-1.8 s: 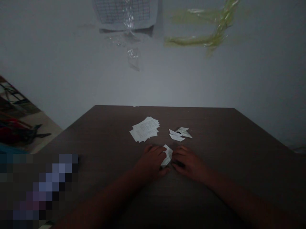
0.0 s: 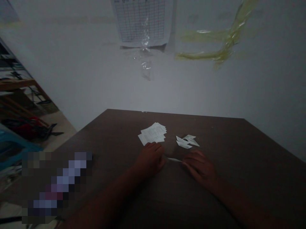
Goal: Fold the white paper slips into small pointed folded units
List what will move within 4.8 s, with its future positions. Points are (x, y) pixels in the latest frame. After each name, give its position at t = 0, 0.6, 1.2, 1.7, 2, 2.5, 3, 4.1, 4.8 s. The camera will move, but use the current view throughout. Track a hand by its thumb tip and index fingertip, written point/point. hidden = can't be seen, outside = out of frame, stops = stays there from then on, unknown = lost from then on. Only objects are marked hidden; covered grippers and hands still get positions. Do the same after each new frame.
left hand: (160, 158)/(163, 158) (171, 168)/(173, 168) (163, 161)/(165, 161) (171, 168)/(172, 165) (170, 165)/(172, 164) (173, 171)/(172, 165) (171, 165)/(171, 167) (172, 163)/(174, 165) (169, 162)/(173, 162)
right hand: (184, 163)/(180, 164) (180, 168)/(176, 167) (183, 164)/(179, 165) (181, 164)/(178, 165) (181, 163)/(179, 165) (183, 165)/(179, 167) (182, 164)/(177, 165) (187, 160)/(186, 163) (180, 163)/(176, 164)

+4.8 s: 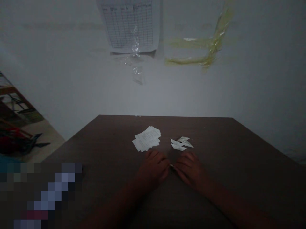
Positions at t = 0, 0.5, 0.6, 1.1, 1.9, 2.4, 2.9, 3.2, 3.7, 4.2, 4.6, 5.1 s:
left hand: (165, 166)/(169, 166) (166, 172)/(167, 172) (161, 168)/(162, 169) (165, 169)/(168, 171) (159, 165)/(162, 163) (169, 171)/(169, 174) (162, 165)/(162, 169) (161, 169)/(162, 172) (163, 172)/(165, 174) (164, 178)/(173, 174) (161, 173)/(169, 173) (160, 175)/(169, 173)
right hand: (176, 166)/(172, 168) (176, 169)/(171, 171) (177, 167)/(172, 168) (174, 167)/(172, 170) (176, 165)/(173, 166) (177, 170)/(174, 172) (186, 158)/(184, 161) (185, 160)/(178, 158) (180, 161)/(175, 162) (180, 170)/(172, 168) (180, 173)/(172, 173) (176, 175)/(169, 173)

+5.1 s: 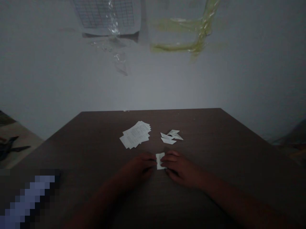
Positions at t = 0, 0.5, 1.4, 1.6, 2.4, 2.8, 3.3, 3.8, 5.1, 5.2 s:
white paper slip: (160, 162) (160, 162) (160, 161) (159, 162) (161, 166) (163, 167) stops
left hand: (150, 172)/(159, 169) (149, 170)/(158, 164) (149, 169)/(158, 164) (148, 169)/(158, 164) (153, 170)/(160, 168) (156, 170)/(161, 171) (156, 171)/(161, 166) (158, 173)/(162, 168) stops
right hand: (166, 171)/(159, 169) (167, 172)/(159, 171) (167, 171)/(159, 170) (167, 170)/(158, 169) (167, 171)/(161, 174) (164, 164)/(162, 167) (168, 172)/(162, 166) (167, 163)/(166, 165) (168, 160)/(168, 155) (168, 158)/(169, 154)

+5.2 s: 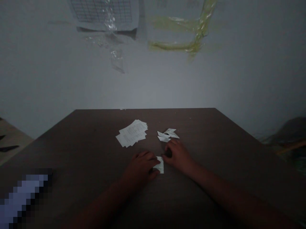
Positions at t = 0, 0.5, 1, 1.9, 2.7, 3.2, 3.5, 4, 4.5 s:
white paper slip: (160, 165) (157, 166) (158, 163) (160, 158) (156, 163) (156, 160) (159, 161) (159, 160) (156, 159)
left hand: (155, 173)/(160, 165) (156, 173)/(159, 166) (150, 165)/(156, 167) (142, 163)/(144, 164) (146, 165)/(150, 165) (149, 162)/(154, 163) (151, 167)/(155, 170) (148, 165)/(152, 168) (147, 165)/(150, 168)
right hand: (164, 156)/(165, 153) (162, 173)/(158, 166) (161, 163)/(160, 166) (162, 160)/(161, 164) (161, 163)/(159, 167) (161, 162)/(159, 164) (164, 162)/(160, 165) (167, 159)/(162, 158) (169, 156)/(166, 157)

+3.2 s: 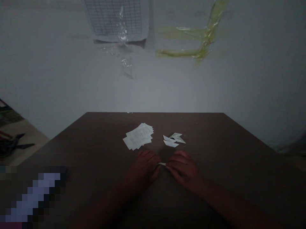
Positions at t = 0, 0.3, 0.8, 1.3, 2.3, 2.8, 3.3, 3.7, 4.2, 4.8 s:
white paper slip: (163, 164) (165, 165) (165, 164) (162, 163) (164, 171) (164, 168) (163, 167) (162, 165) (161, 163) (160, 163)
left hand: (155, 166)/(160, 167) (157, 170)/(161, 174) (154, 169)/(158, 172) (153, 169)/(156, 172) (155, 169)/(164, 174) (151, 171)/(161, 175) (156, 177)/(159, 179) (159, 176)/(160, 176) (156, 171)/(157, 171) (155, 170)/(156, 169)
right hand: (168, 166)/(166, 168) (170, 167)/(166, 170) (173, 164)/(169, 163) (175, 160)/(173, 161) (166, 173)/(162, 164) (173, 170)/(170, 173) (169, 171)/(168, 175) (166, 167)/(165, 168) (167, 171)/(162, 168) (164, 176)/(160, 165)

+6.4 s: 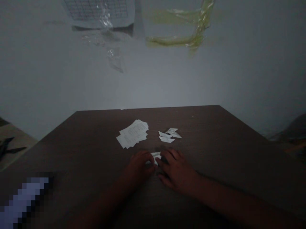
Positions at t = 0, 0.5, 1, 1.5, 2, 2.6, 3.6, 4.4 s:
left hand: (152, 167)/(152, 167) (150, 167)/(153, 166) (150, 167)/(154, 169) (153, 166)/(155, 167) (152, 167)/(155, 162) (154, 168)/(157, 160) (151, 173)/(158, 164) (148, 169)/(156, 165)
right hand: (158, 177)/(154, 162) (159, 179)/(155, 165) (159, 180)/(154, 165) (159, 179)/(155, 165) (159, 180)/(154, 164) (159, 179)/(154, 166) (164, 171)/(155, 167) (167, 170)/(157, 167)

